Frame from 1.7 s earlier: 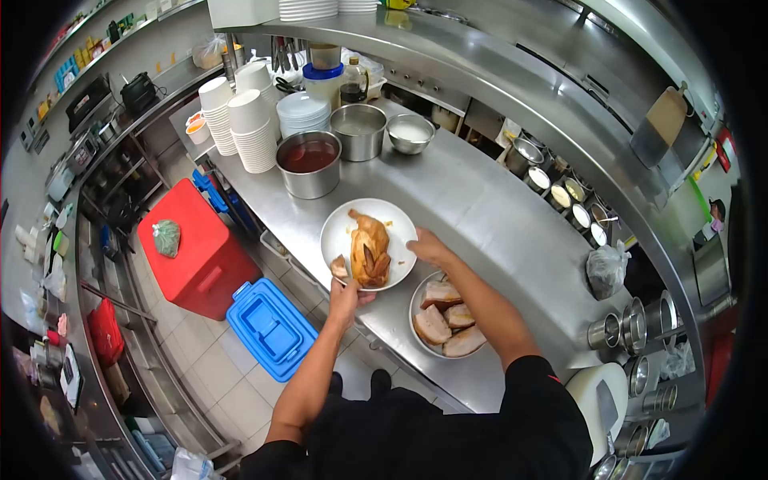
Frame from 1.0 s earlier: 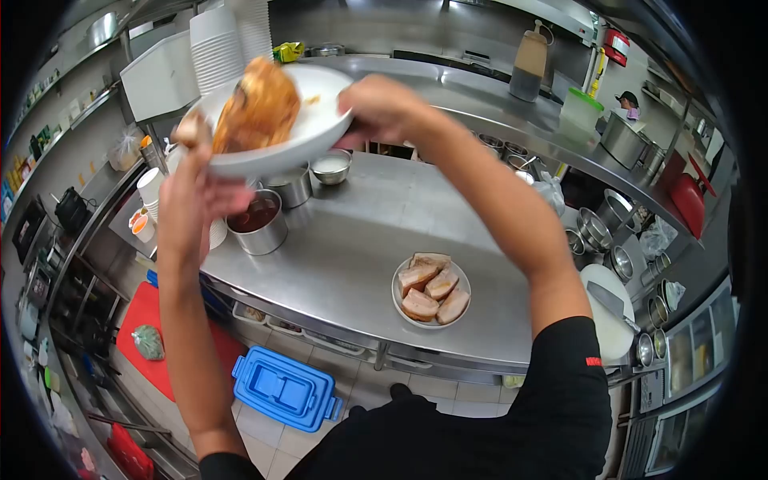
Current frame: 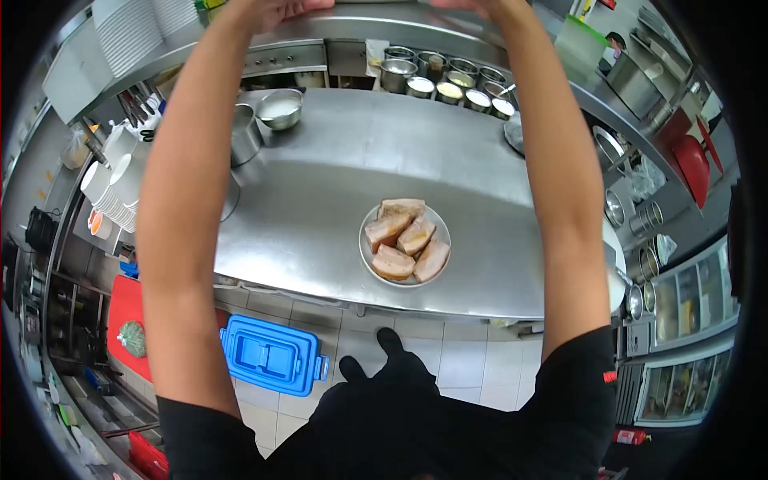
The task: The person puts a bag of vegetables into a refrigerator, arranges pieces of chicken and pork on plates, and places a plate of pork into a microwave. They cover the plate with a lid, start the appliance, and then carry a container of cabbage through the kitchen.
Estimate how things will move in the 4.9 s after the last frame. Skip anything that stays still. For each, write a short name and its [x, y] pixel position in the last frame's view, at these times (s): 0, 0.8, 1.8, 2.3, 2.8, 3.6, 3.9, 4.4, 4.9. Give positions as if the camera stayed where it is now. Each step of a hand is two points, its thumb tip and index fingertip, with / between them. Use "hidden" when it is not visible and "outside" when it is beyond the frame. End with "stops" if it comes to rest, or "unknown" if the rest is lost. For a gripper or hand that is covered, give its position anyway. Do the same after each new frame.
white plate with pork belly pieces: [404, 242] [403, 245] [344, 223] [186, 385] [78, 361] [35, 278] [30, 270] [30, 243] [35, 233]
left hand: outside [361, 245]/[371, 255] [337, 283]/[321, 279] [203, 444]/[195, 434] [75, 397]/[78, 390] [28, 296]/[33, 292] [23, 287]/[27, 284] [24, 256]/[29, 255] [29, 244]/[33, 246]
right hand: outside [435, 232]/[425, 231] [337, 161]/[317, 173] [174, 323]/[164, 332] [80, 322]/[81, 328] [41, 257]/[42, 260] [35, 251]/[36, 254] [37, 228]/[38, 230] [40, 219]/[42, 222]

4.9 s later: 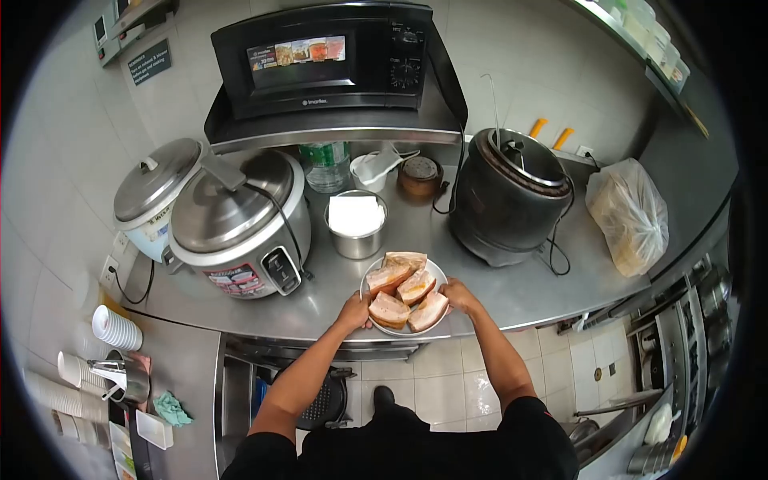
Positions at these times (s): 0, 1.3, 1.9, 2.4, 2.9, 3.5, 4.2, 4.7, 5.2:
white plate with pork belly pieces: [404, 294] [407, 281] [407, 281] [407, 281] [407, 281] [407, 281] [407, 281] [406, 281] [428, 292]
black microwave door: [302, 62] [302, 62] [293, 74] [267, 79] [204, 116] [194, 123] [185, 125] stops
clear plastic dome lid: hidden outside outside outside [522, 139] [595, 286] [580, 265] stops
left hand: [368, 290]/[372, 302] [406, 99]/[385, 51] [313, 90]/[279, 38] [324, 89]/[280, 29] [220, 128]/[153, 109] [187, 169]/[143, 158] [344, 288]/[337, 280] [362, 281]/[376, 290] [363, 284]/[375, 279]
right hand: [441, 289]/[436, 289] [408, 101]/[426, 94] outside outside [599, 61]/[601, 54] [599, 307]/[600, 312] [514, 280]/[507, 285] [440, 283]/[437, 286] [476, 303]/[468, 306]

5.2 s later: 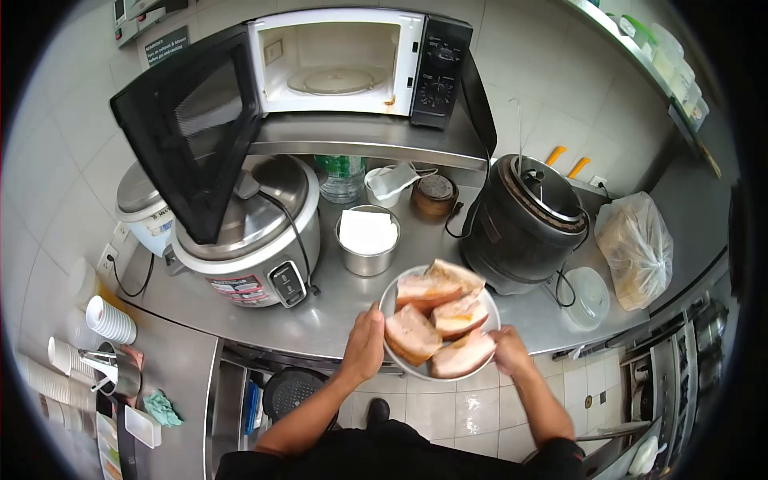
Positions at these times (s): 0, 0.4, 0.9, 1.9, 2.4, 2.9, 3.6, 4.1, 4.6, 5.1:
white plate with pork belly pieces: [439, 323] [373, 210] [324, 72] [331, 67] stops
clear plastic dome lid: [583, 299] [583, 299] [583, 299] [583, 299] [583, 299] [583, 299] [589, 327] [615, 325] [336, 124] [319, 91]
left hand: [377, 313]/[387, 306] [266, 180]/[300, 181] [260, 77]/[279, 86] [282, 162]/[290, 163] [306, 190]/[306, 180] [352, 281]/[357, 269] [450, 343]/[454, 333] [434, 329]/[438, 283] [302, 164]/[276, 155] [270, 109]/[263, 111]
right hand: [484, 335]/[476, 338] [448, 216]/[427, 225] [371, 79]/[362, 80] [355, 63]/[357, 68] [350, 63]/[349, 72] [596, 301]/[598, 300] [594, 346]/[596, 348] [635, 372]/[633, 360] [382, 107]/[400, 73] [362, 130]/[337, 89]

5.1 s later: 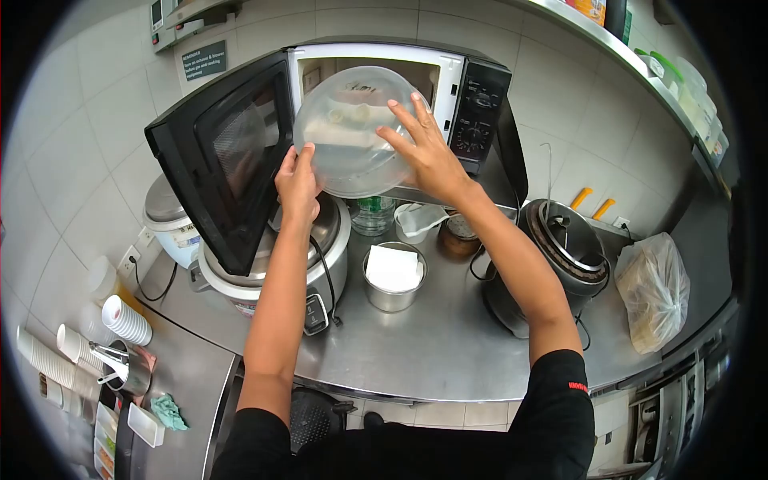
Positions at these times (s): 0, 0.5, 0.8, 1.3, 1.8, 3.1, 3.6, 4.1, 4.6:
black microwave door: [233, 154] [233, 154] [233, 154] [233, 154] [233, 154] [263, 148] [365, 102] [371, 140] [371, 140]
clear plastic dome lid: [359, 132] [360, 104] [362, 90] [369, 91] [368, 95] [397, 87] hidden hidden hidden
left hand: [309, 145]/[301, 143] [322, 108]/[304, 107] [333, 82]/[312, 80] [338, 73]/[324, 73] [336, 81]/[323, 83] [259, 200]/[269, 175] [444, 144]/[440, 115] [442, 148]/[437, 118] [374, 362]/[371, 347]
right hand: [399, 174]/[378, 134] [403, 138]/[388, 98] [399, 114]/[389, 78] [385, 113]/[392, 70] [379, 121]/[387, 80] [358, 230]/[360, 193] [457, 162]/[461, 159] [480, 145]/[481, 161] [447, 287]/[451, 282]

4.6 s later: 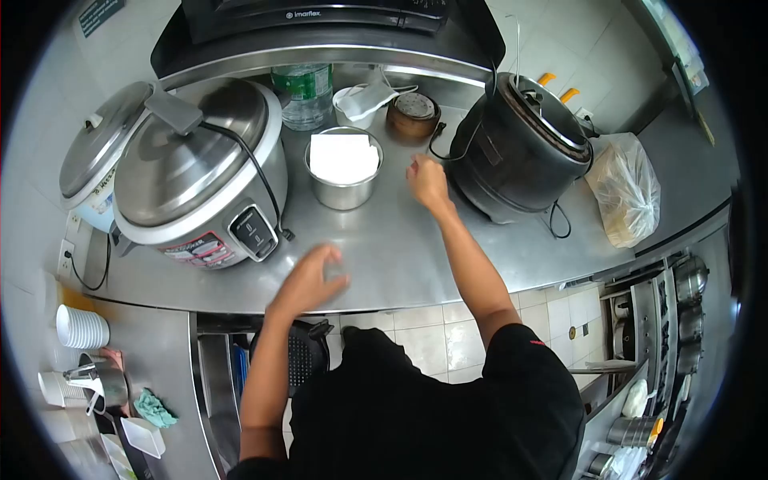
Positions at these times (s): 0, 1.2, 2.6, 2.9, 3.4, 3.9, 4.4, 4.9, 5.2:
black power cord with plug: [439, 128] [415, 144] [407, 81] [397, 74] [401, 81] [447, 119] hidden hidden hidden
left hand: [344, 277]/[336, 258] [401, 167]/[398, 167] [355, 264]/[343, 248] [355, 265]/[342, 248] [353, 266]/[342, 250] [347, 263]/[345, 259] [362, 323]/[355, 325] [347, 335]/[347, 335] [351, 333]/[349, 333]
right hand: [411, 170]/[414, 164] [421, 184]/[424, 184] [398, 65]/[398, 64] [392, 62]/[393, 60] [394, 58]/[394, 58] [393, 74]/[398, 70] outside/[446, 14] outside/[429, 5] outside

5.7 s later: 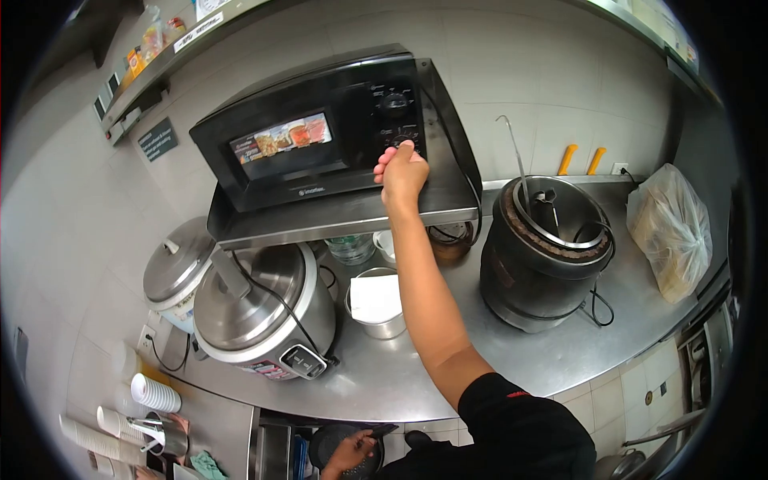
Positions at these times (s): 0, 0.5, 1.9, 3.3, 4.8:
left hand: [371, 441]/[370, 434] [311, 474]/[316, 472] outside unknown
right hand: [409, 141]/[388, 153] [354, 232]/[342, 245] unknown

